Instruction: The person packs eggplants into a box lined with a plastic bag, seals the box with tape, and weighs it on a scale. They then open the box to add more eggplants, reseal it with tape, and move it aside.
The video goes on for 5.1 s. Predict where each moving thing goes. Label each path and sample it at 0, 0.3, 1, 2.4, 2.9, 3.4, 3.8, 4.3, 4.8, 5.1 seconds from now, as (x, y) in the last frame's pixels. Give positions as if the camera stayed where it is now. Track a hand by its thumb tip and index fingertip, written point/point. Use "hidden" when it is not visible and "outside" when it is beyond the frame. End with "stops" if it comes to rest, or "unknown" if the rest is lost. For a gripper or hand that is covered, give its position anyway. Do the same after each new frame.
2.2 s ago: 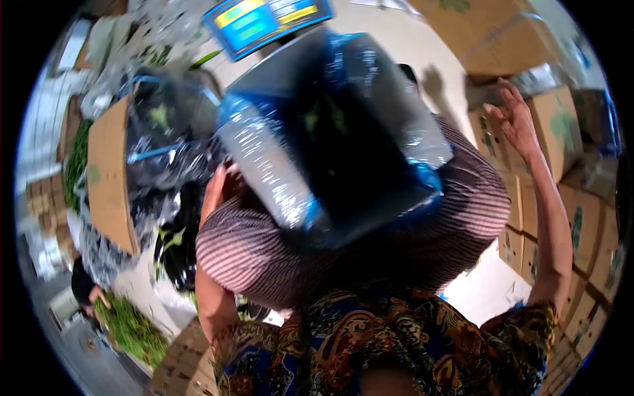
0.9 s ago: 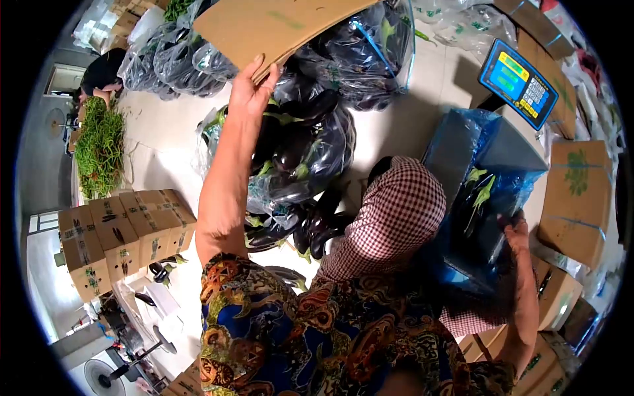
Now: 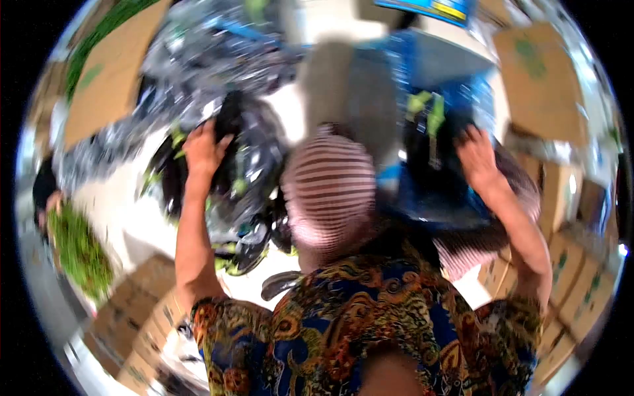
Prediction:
scarred purple eggplant: (228, 117) (224, 110) (416, 52) (454, 109) (427, 105) (435, 117) (448, 125) stops
long dark eggplant: hidden hidden hidden hidden hidden hidden (211, 225) (217, 169) (178, 139) (432, 88)
left hand: (225, 136)/(209, 119) (228, 126)/(211, 113) (427, 26)/(450, 54) (483, 162)/(474, 123) (450, 133)/(442, 115) (451, 138)/(442, 109) (353, 158)/(334, 112) (232, 191)/(210, 160) (149, 190)/(137, 146) (401, 73)/(378, 13)
right hand: (465, 156)/(458, 145) (482, 148)/(484, 140) (481, 123)/(480, 111) (506, 121)/(487, 96) (485, 113)/(485, 100) (456, 126)/(446, 110) (458, 141)/(447, 113) (451, 143)/(451, 119) (458, 142)/(449, 114) (452, 138)/(446, 113)

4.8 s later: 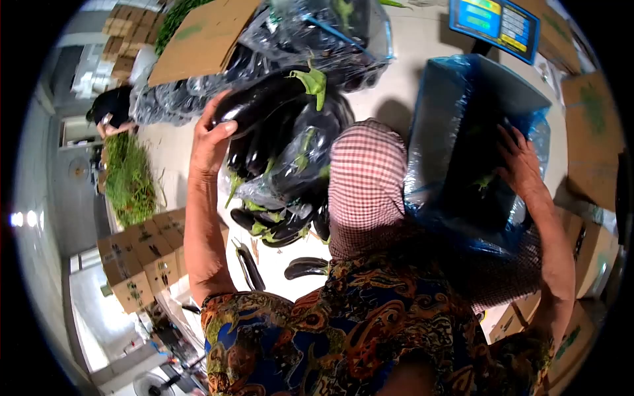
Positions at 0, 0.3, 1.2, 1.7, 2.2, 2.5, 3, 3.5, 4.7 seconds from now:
long dark eggplant: (266, 97) (456, 90) (488, 137) (479, 141) (474, 136) stops
glossy thin-stemmed eggplant: (258, 137) (258, 137) (258, 137) (258, 137) (258, 137) (258, 137) (258, 137) (258, 137) (507, 140)
left hand: (232, 124)/(230, 93) (421, 69)/(424, 33) (498, 122)/(505, 112) (484, 137)/(498, 123) (473, 114)/(483, 97) (397, 90)/(397, 77) (292, 109)/(289, 97) (238, 139)/(235, 134) (513, 178)/(513, 152)
right hand: (501, 170)/(498, 142) (498, 167)/(497, 141) (501, 168)/(500, 145) (505, 167)/(501, 145) (537, 162)/(545, 140) (544, 168)/(549, 151) unknown

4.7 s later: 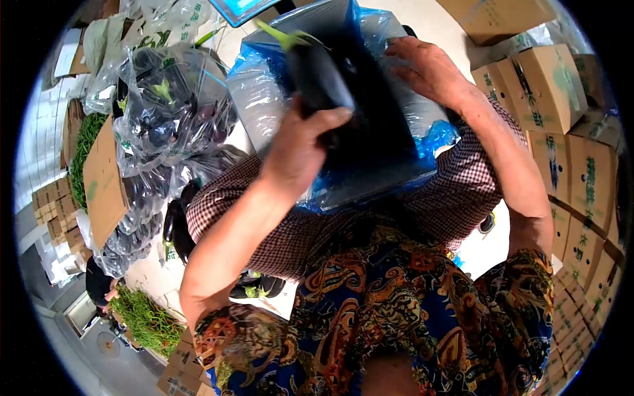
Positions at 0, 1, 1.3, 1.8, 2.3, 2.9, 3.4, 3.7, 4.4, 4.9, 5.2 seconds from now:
glossy thin-stemmed eggplant: (319, 81) (364, 119) (379, 118) stops
plump long-stemmed eggplant: hidden (168, 268) (173, 260) (179, 251) (162, 258) (165, 258) hidden hidden hidden hidden hidden
dark thick-stemmed eggplant: hidden hidden hidden hidden hidden hidden (179, 239) (192, 203) (292, 114) (347, 115) (342, 124)
left hand: (346, 116)/(336, 86) (367, 156)/(352, 125) (142, 235)/(137, 226) (190, 255)/(179, 254) (156, 264)/(170, 253) (183, 260)/(162, 260) (183, 238)/(163, 237) (204, 218)/(186, 215) (253, 142)/(269, 79) (347, 120)/(374, 120) (335, 137)/(367, 136)
right hand: (399, 67)/(392, 49) (374, 99)/(354, 60) (357, 106)/(342, 66) (367, 107)/(348, 81) (365, 107)/(346, 82) (360, 110)/(344, 82) (360, 109)/(345, 82) (367, 107)/(356, 74) (378, 105)/(364, 75) (379, 97)/(360, 73) (375, 100)/(358, 78)

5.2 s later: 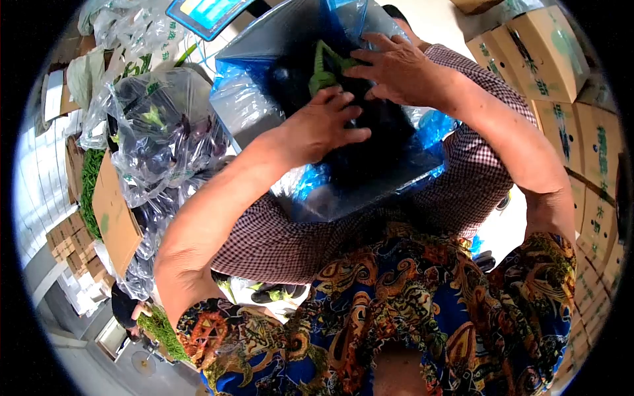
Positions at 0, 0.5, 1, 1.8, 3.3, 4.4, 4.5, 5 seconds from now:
dark thick-stemmed eggplant: (342, 121) (340, 122) (339, 114) (339, 114) (339, 114) (339, 108) (336, 107) (321, 97)
left hand: (337, 136)/(370, 130) (344, 139)/(374, 130) (319, 88)/(307, 69) (329, 85)/(310, 74) (244, 90)/(228, 72) (328, 61)/(318, 65) (326, 61)/(317, 63) (296, 39)/(292, 42)
right hand: (372, 91)/(350, 71) (372, 91)/(349, 63) (370, 92)/(345, 61) (368, 97)/(344, 60) (398, 55)/(398, 26) (384, 61)/(364, 35) (383, 61)/(363, 35) (388, 64)/(367, 40)

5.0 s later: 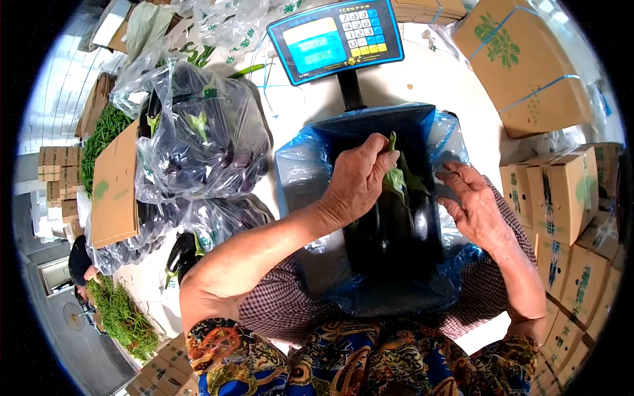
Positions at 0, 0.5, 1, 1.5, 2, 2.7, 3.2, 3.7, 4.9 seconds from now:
dark thick-stemmed eggplant: (392, 216) (392, 213) (391, 218) (390, 220) (390, 220) (390, 220) (391, 222) (359, 194) (175, 300)
left hand: (394, 153)/(387, 151) (393, 151)/(387, 154) (397, 168)/(386, 166) (397, 173)/(384, 170) (398, 173)/(386, 169) (395, 172)/(388, 160) (397, 175)/(384, 169) (339, 125)/(338, 119) (185, 300)/(171, 301)
right hand: (449, 201)/(444, 174) (449, 204)/(442, 175) (447, 204)/(441, 176) (444, 205)/(441, 178) (445, 205)/(442, 177) (445, 205)/(442, 177) (447, 203)/(443, 177) (443, 196)/(438, 178) (421, 192)/(415, 180)

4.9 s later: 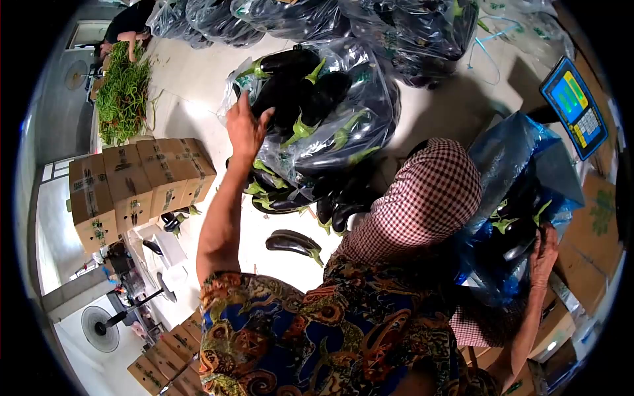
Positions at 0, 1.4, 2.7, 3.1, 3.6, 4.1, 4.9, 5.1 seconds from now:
box lined with blue plastic bag: (515, 208) (515, 208) (515, 208) (515, 208) (515, 208) (515, 208) (519, 211) (527, 217)
plump long-stemmed eggplant: hidden (270, 103) (451, 96) (552, 252) (517, 229) stops
left hand: (269, 108)/(249, 95) (290, 120)/(279, 104) (382, 97)/(427, 104) (563, 232)/(557, 208) (519, 198)/(536, 194) (546, 210)/(563, 203) (528, 137)/(526, 122) (541, 140)/(543, 139)
right hand: (542, 232)/(544, 223) (544, 229)/(546, 224) (559, 233)/(566, 202) (551, 239)/(559, 215) (514, 225)/(532, 211) (547, 246)/(559, 236) (556, 245)/(557, 238) (558, 253)/(559, 249)

